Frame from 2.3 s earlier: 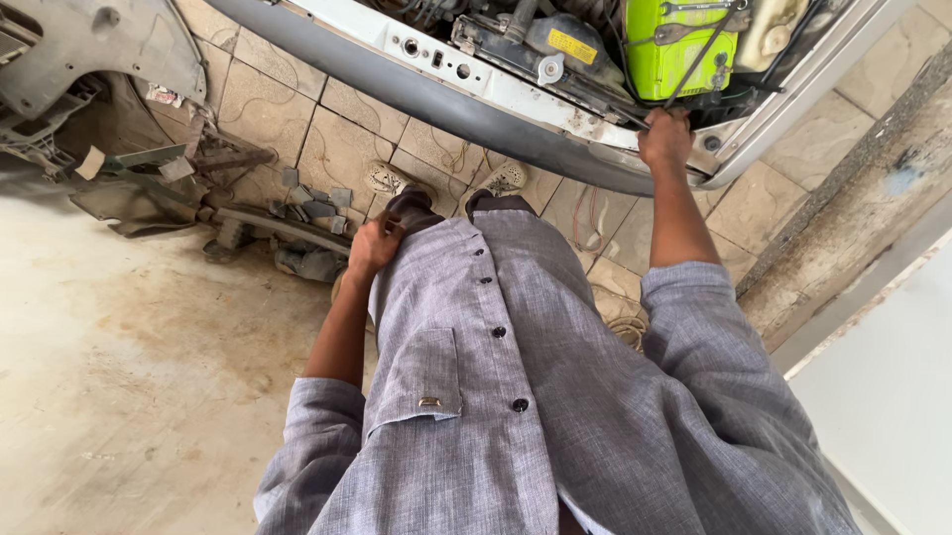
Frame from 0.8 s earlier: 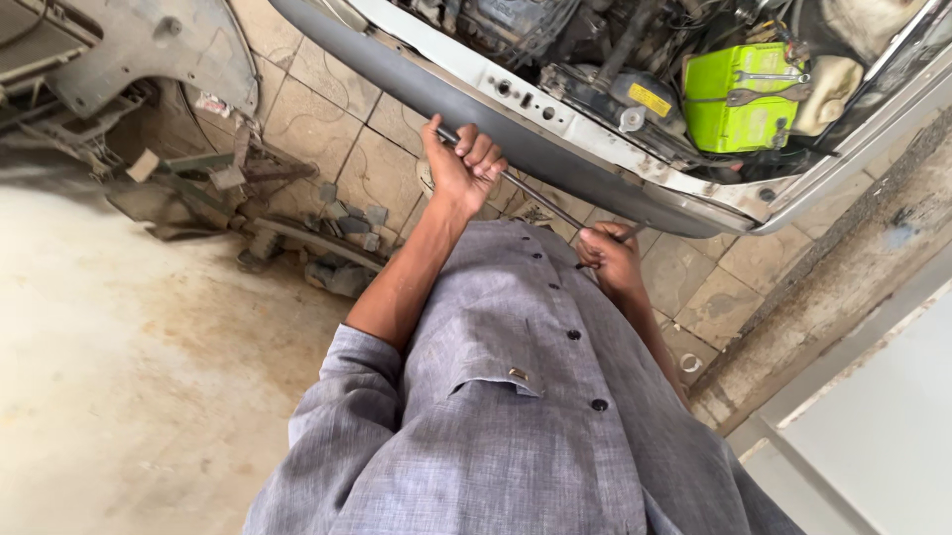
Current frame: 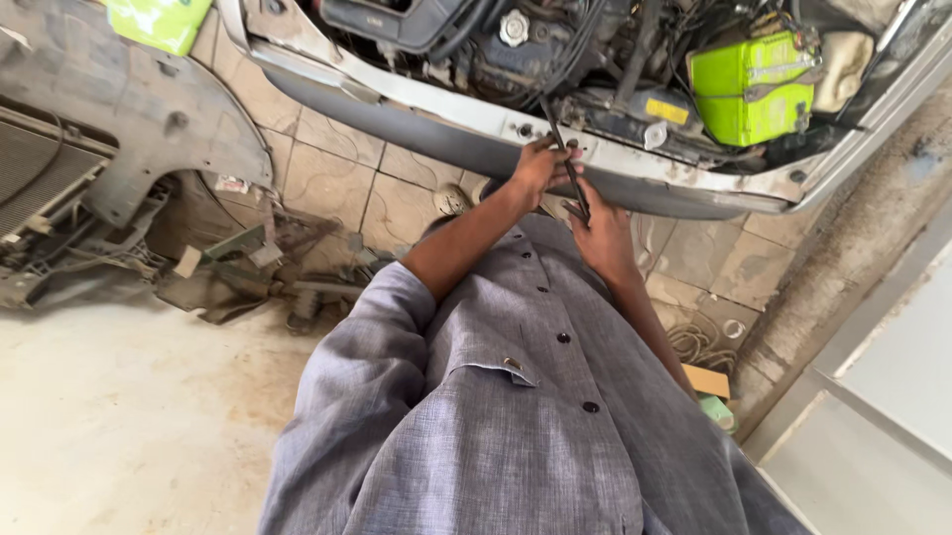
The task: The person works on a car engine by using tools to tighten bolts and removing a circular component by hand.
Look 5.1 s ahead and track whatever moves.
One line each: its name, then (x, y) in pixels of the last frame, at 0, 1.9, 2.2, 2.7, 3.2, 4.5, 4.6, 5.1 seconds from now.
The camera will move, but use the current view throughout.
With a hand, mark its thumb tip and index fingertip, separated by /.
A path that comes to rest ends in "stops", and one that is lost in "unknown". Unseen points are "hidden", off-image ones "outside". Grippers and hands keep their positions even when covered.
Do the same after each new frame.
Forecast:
dark steel T-handle socket wrench: (565, 156) hidden hidden (585, 109) (731, 156) (772, 125) (773, 126) (792, 128)
left hand: (564, 149)/(570, 140) (518, 98)/(528, 91) (516, 111)/(517, 106) (463, 107)/(473, 95) (467, 136)/(473, 124) (526, 205)/(520, 194) (527, 204)/(521, 193) (532, 210)/(525, 199)
right hand: (568, 207)/(579, 170) (547, 98)/(539, 102) (526, 77)/(529, 81) (597, 158)/(593, 146) (749, 192)/(738, 176) (772, 159)/(769, 159) (775, 160)/(774, 159) (804, 166)/(818, 164)

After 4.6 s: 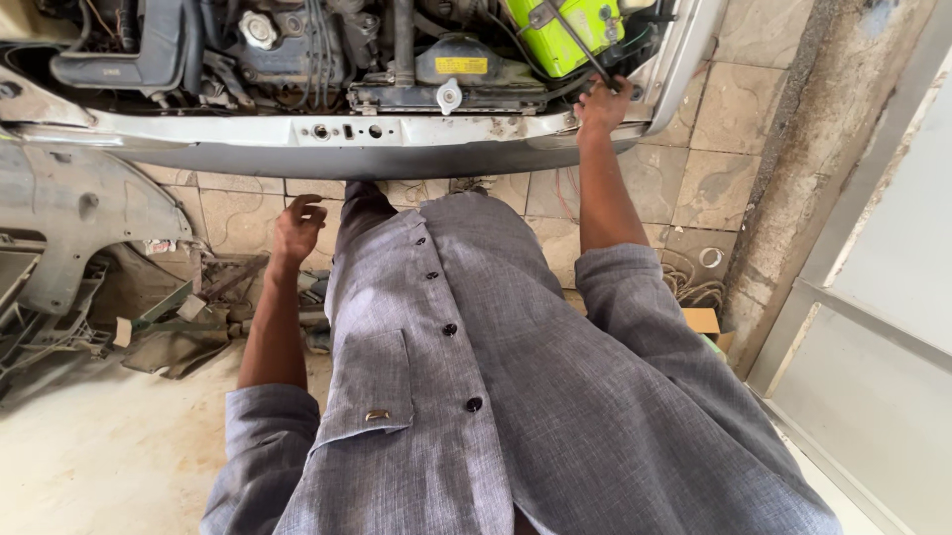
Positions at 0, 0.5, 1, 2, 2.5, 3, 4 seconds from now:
black T-handle socket wrench: hidden hidden hidden hidden (748, 75) (643, 166) (528, 156)
left hand: (322, 209)/(319, 198) (334, 213)/(329, 202) (342, 233)/(335, 221) (346, 229)/(338, 216) (437, 141)/(436, 129) (618, 168)/(622, 143) (430, 130)/(476, 141)
right hand: (603, 79)/(605, 78) (619, 79)/(638, 72) (672, 31)/(691, 10) unknown

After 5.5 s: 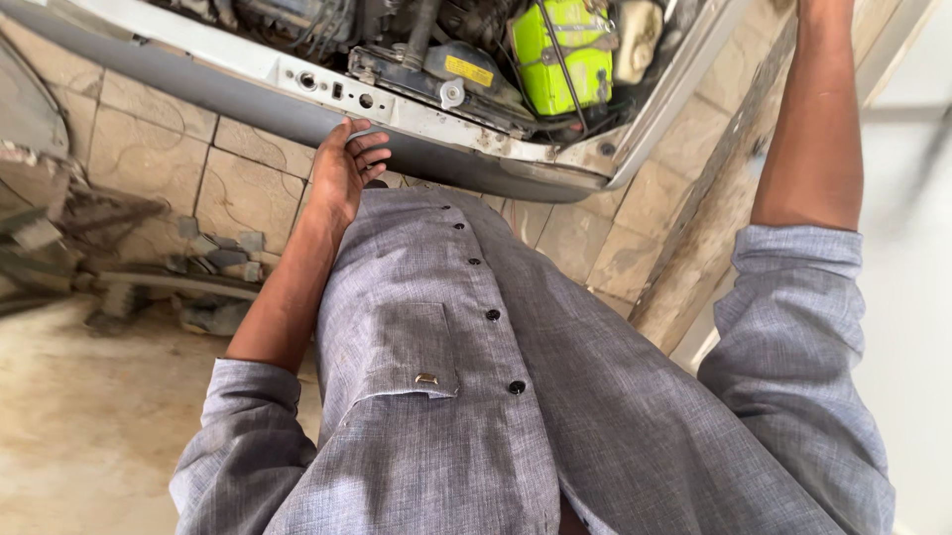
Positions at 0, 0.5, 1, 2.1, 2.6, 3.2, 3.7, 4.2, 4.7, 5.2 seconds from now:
black T-handle socket wrench: hidden hidden hidden outside outside outside outside (697, 7) (679, 32) (664, 57)
left hand: (341, 120)/(368, 125) (315, 136)/(338, 135) (336, 111)/(358, 113) (346, 103)/(358, 97) (339, 94)/(349, 89) (375, 99)/(385, 97) (392, 126)/(399, 125) (373, 143)/(379, 143) (367, 149)/(371, 151) (380, 142)/(382, 146)

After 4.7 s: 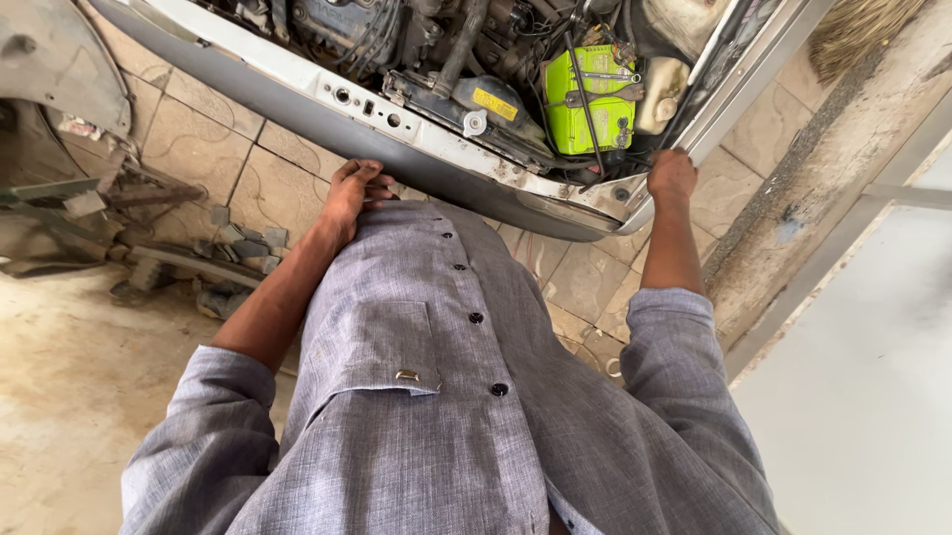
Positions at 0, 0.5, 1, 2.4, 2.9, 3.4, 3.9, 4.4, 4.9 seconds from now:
black T-handle socket wrench: (696, 89) (679, 112) stops
left hand: (374, 165)/(378, 168) (387, 160)/(389, 164) (388, 161)/(392, 163) (425, 164)/(425, 156) (442, 107)/(443, 86) (453, 115)/(453, 98) (465, 99)/(460, 98) stops
right hand: (659, 165)/(653, 157) (660, 176)/(655, 164) (596, 172)/(602, 151) (540, 218)/(544, 200) (498, 177)/(507, 154) (513, 157)/(525, 142) (598, 79)/(595, 70) (596, 80)/(598, 76) (581, 75)/(584, 66)

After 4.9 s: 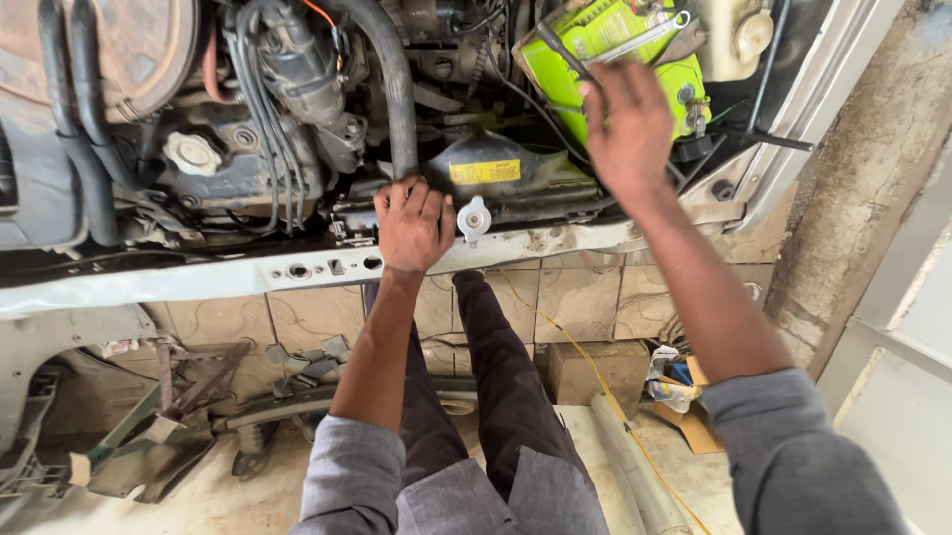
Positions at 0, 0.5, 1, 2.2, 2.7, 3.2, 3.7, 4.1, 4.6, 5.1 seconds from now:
dark steel T-handle socket wrench: (586, 77) (586, 77) (606, 89) (527, 265) (569, 138) (656, 71) outside outside outside hidden
right hand: (597, 86)/(596, 72) (605, 128)/(620, 108) (647, 142)/(651, 127) (544, 263)/(535, 251) (561, 266)/(555, 221) (697, 164)/(707, 142) outside outside outside outside

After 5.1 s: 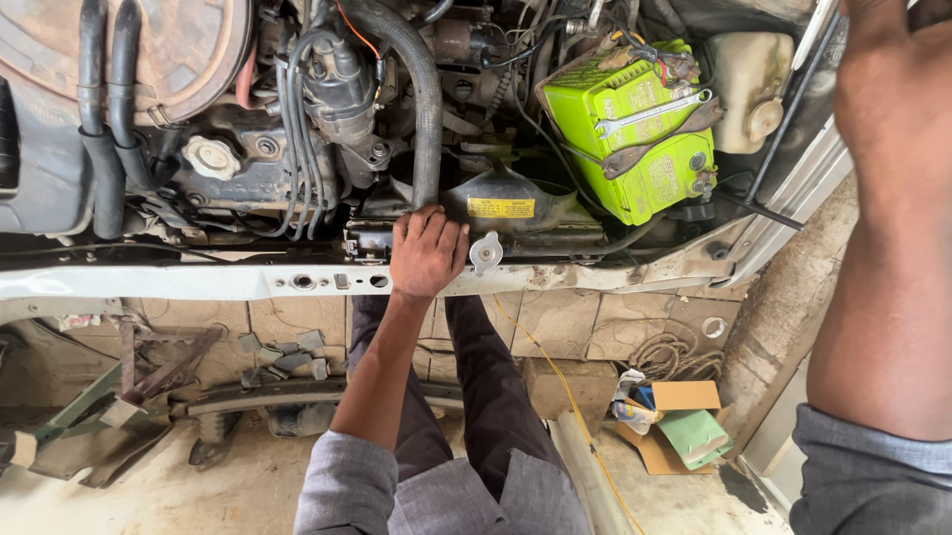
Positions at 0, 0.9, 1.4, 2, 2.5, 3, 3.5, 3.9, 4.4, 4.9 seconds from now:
dark steel T-handle socket wrench: hidden hidden hidden (645, 58) outside outside outside outside (712, 34) (760, 48)

